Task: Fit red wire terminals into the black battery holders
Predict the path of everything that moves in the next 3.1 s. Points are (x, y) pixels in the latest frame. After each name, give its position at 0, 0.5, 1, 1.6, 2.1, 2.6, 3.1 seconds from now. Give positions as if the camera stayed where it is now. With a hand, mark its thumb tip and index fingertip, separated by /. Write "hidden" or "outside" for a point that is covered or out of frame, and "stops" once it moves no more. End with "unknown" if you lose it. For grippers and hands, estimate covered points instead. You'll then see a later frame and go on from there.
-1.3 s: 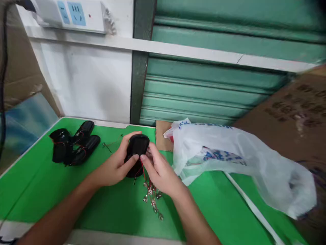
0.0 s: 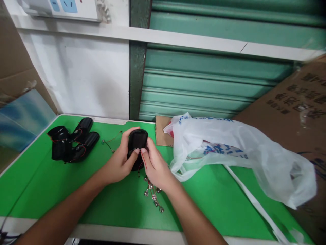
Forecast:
left hand: (140, 149)/(139, 129) (140, 149)/(138, 127) (139, 147)/(136, 126) (133, 146)/(140, 133) (135, 138)/(139, 131) (139, 138)/(139, 143) (136, 137)/(138, 139)
right hand: (141, 148)/(137, 137) (142, 147)/(136, 138) (141, 148)/(135, 138) (139, 152)/(135, 140) (139, 149)/(137, 140) (140, 146)/(140, 140) (146, 141)/(145, 138)

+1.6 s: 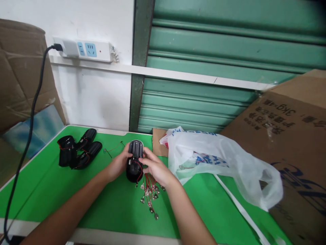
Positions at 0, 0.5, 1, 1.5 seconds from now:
black battery holder with red wire: (135, 161) (135, 157) (135, 157) (138, 152)
left hand: (133, 154)/(139, 144) (135, 147)/(138, 142) (138, 147)/(138, 152) (135, 146)/(137, 148)
right hand: (137, 160)/(135, 149) (138, 156)/(137, 150) (139, 154)/(139, 149) (144, 149)/(144, 148)

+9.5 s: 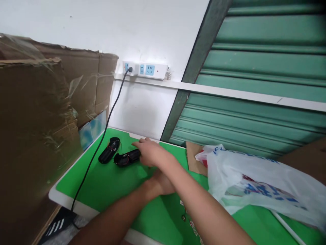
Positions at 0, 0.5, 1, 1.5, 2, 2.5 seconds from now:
black battery holder with red wire: (128, 158) (124, 161) (166, 157) (174, 158) (179, 164) (180, 165)
right hand: (142, 156)/(134, 147) (134, 162)/(127, 155) (179, 162)/(160, 147) (189, 159)/(192, 141) (186, 164)/(187, 145) (185, 165)/(182, 147)

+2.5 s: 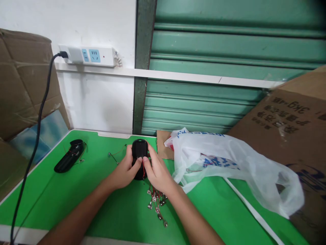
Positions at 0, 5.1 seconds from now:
left hand: (142, 156)/(141, 150) (146, 168)/(152, 164)
right hand: (145, 157)/(143, 140) (79, 140)/(83, 140)

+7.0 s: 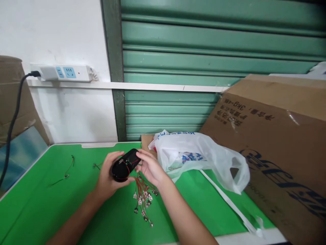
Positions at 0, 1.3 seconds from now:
black battery holder with red wire: (125, 165) (116, 161)
left hand: (134, 178)/(123, 155) (114, 154)/(118, 150)
right hand: (136, 154)/(136, 152) (133, 160)/(135, 166)

